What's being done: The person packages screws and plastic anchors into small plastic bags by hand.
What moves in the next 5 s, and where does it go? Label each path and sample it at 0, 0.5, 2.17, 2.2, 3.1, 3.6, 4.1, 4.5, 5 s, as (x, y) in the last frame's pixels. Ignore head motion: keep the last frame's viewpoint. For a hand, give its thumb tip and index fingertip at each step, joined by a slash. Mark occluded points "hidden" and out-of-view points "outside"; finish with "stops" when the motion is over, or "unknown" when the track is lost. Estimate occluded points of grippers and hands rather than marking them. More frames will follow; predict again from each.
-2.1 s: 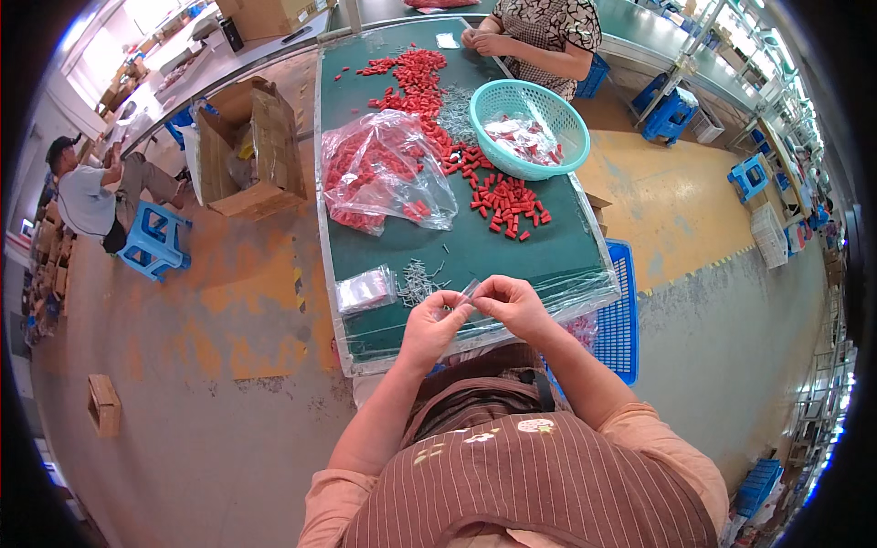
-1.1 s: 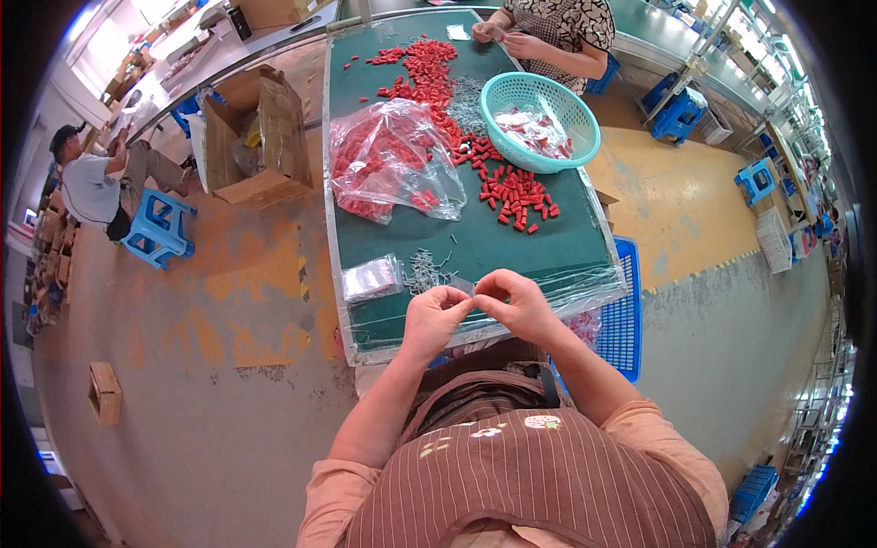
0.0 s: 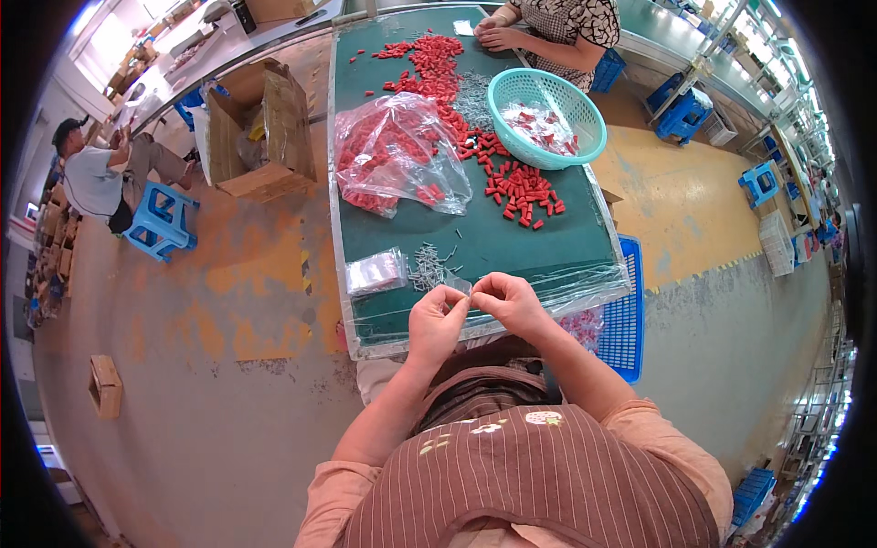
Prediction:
small clear zip bag: (459, 285) (462, 292) (435, 300) (436, 300) (445, 287) (409, 314) (459, 287) hidden hidden
left hand: (468, 300)/(465, 305) (469, 305)/(467, 309) (418, 307)/(418, 308) (418, 305)/(419, 307) (434, 287)/(429, 288) (418, 283)/(419, 287) (451, 282)/(446, 284) (440, 286)/(436, 290) (448, 281)/(445, 284)
right hand: (476, 298)/(476, 297) (475, 301)/(478, 299) (462, 265)/(460, 262) (463, 265)/(460, 262) (470, 272)/(460, 267) (488, 274)/(489, 270) (470, 280)/(466, 275) (517, 209)/(521, 189) (522, 219)/(527, 209)

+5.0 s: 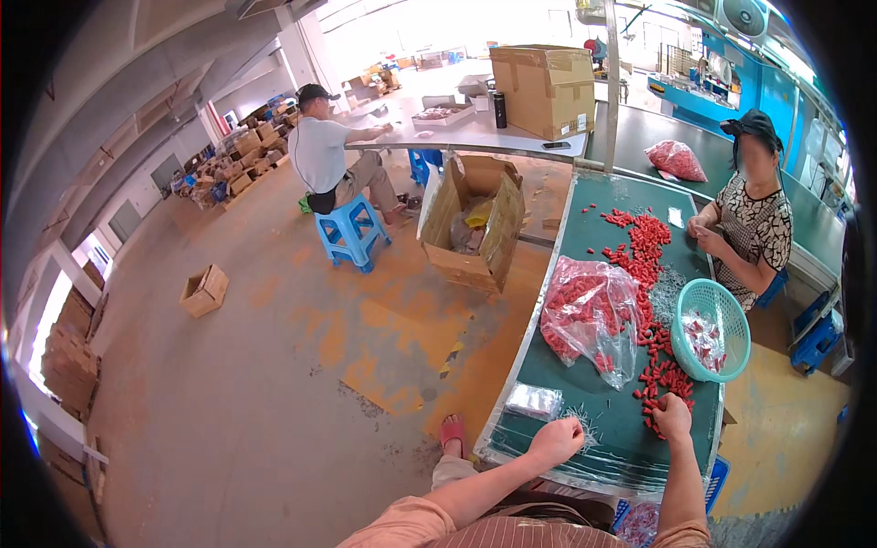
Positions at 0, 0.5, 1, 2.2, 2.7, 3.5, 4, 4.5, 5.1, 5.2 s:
small clear zip bag: hidden hidden hidden (590, 436) (591, 436) (599, 439) (605, 434) (608, 432) (607, 436) (604, 438)
few red plastic anchors: (656, 404) (649, 407) (620, 408) hidden hidden (597, 442) stops
left hand: (582, 435)/(577, 436) (578, 436)/(574, 437) (570, 421)/(566, 424) (588, 427)/(581, 427) (591, 427)/(583, 427) (594, 435)/(592, 433) (600, 430)/(599, 430) stops
right hand: (656, 412)/(664, 405) (653, 414)/(661, 409) (616, 419)/(620, 410) (603, 437)/(599, 430) (600, 437)/(602, 431) (610, 443)/(614, 438) (616, 434)/(621, 426) (619, 435)/(620, 432) (616, 436)/(617, 435) (612, 438)/(612, 436)

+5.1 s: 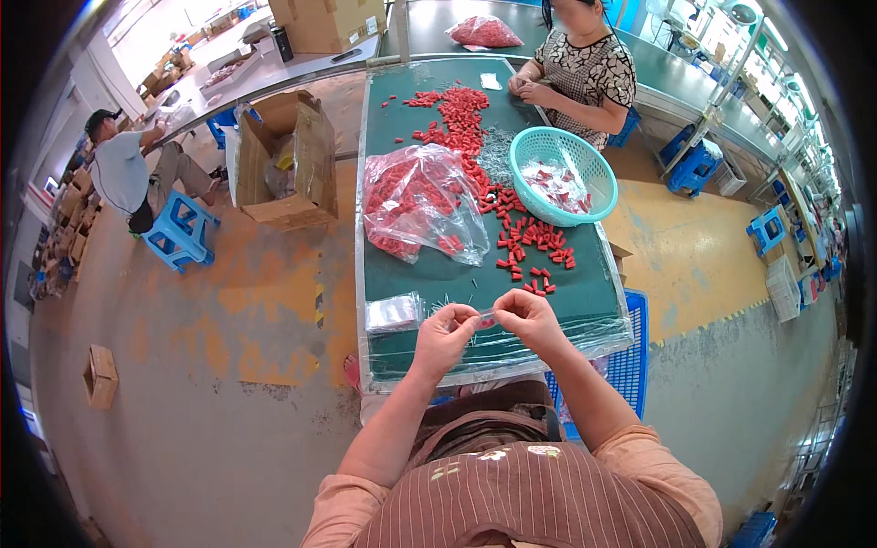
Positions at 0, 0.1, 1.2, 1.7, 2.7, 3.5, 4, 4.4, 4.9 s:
small bunch of empty clear bags: hidden hidden (484, 355) (478, 357) hidden (472, 362) (465, 365) (459, 368) (457, 368)
left hand: (477, 319)/(477, 319) (480, 320)/(481, 320) (489, 323)/(491, 307) (483, 336)/(479, 306) (492, 351)/(483, 308) (479, 328)/(483, 327) (478, 330)/(475, 342) (469, 327)/(474, 332) (473, 340)/(482, 338)
right hand: (496, 316)/(497, 315) (492, 319)/(493, 317) (558, 362)/(559, 340) (491, 361)/(484, 347) (493, 350)/(492, 344) (489, 339)/(489, 333) (488, 339)/(487, 340) (501, 326)/(503, 330) (503, 328)/(505, 330)

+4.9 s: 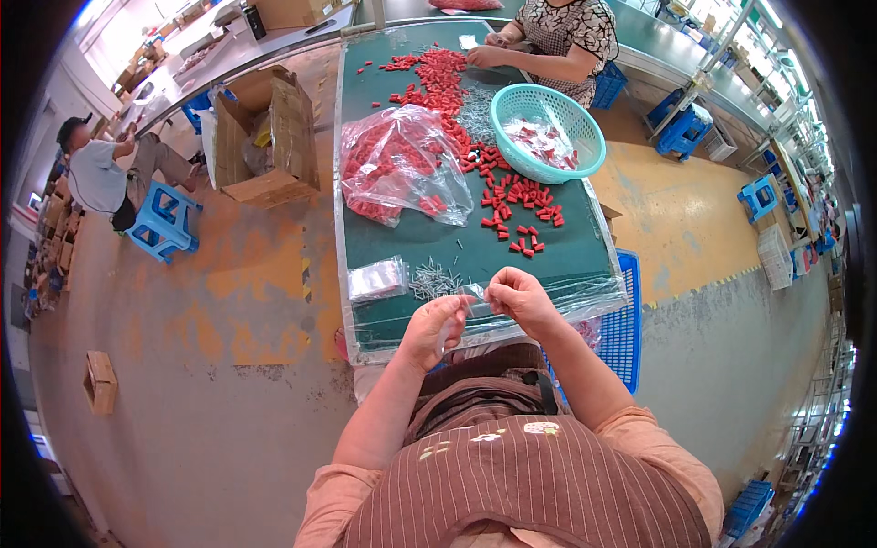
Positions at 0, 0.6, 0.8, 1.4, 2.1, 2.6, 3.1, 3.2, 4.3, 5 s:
small clear zip bag: (474, 293) (464, 303) (466, 299) (467, 299) (465, 304) (463, 313) (440, 320) (438, 325) (447, 309) (448, 302)
left hand: (460, 303)/(469, 301) (465, 307)/(462, 309) (470, 310)/(466, 313) (472, 310)/(472, 313) (467, 313)/(465, 320) (458, 319)/(458, 321) (428, 332)/(428, 326) (423, 333)/(420, 331) (429, 311)/(426, 311) (431, 298)/(427, 300)
right hand: (491, 289)/(493, 291) (499, 284)/(502, 272) (484, 303)/(485, 296) (479, 308)/(482, 307) (475, 312)/(480, 309) (468, 329)/(476, 328) (468, 293)/(464, 287) (468, 289)/(465, 287) (483, 265)/(481, 259) (474, 270)/(472, 263)

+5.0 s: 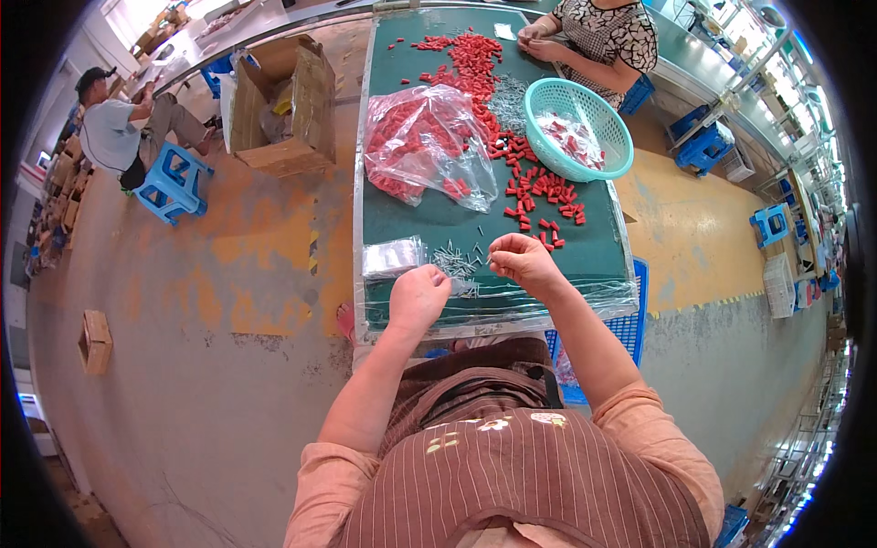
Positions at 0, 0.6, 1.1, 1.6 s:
small clear zip bag: (463, 288) (470, 284) (470, 281) (462, 269)
pinch of silver screws: (488, 263) (468, 272) hidden hidden
left hand: (447, 282)/(442, 284) (470, 273)/(461, 275) (457, 267)/(452, 269) (448, 265)/(445, 269)
right hand: (493, 259)/(491, 251) (480, 282)/(475, 274) (528, 239)/(525, 231) (549, 242)/(550, 239)

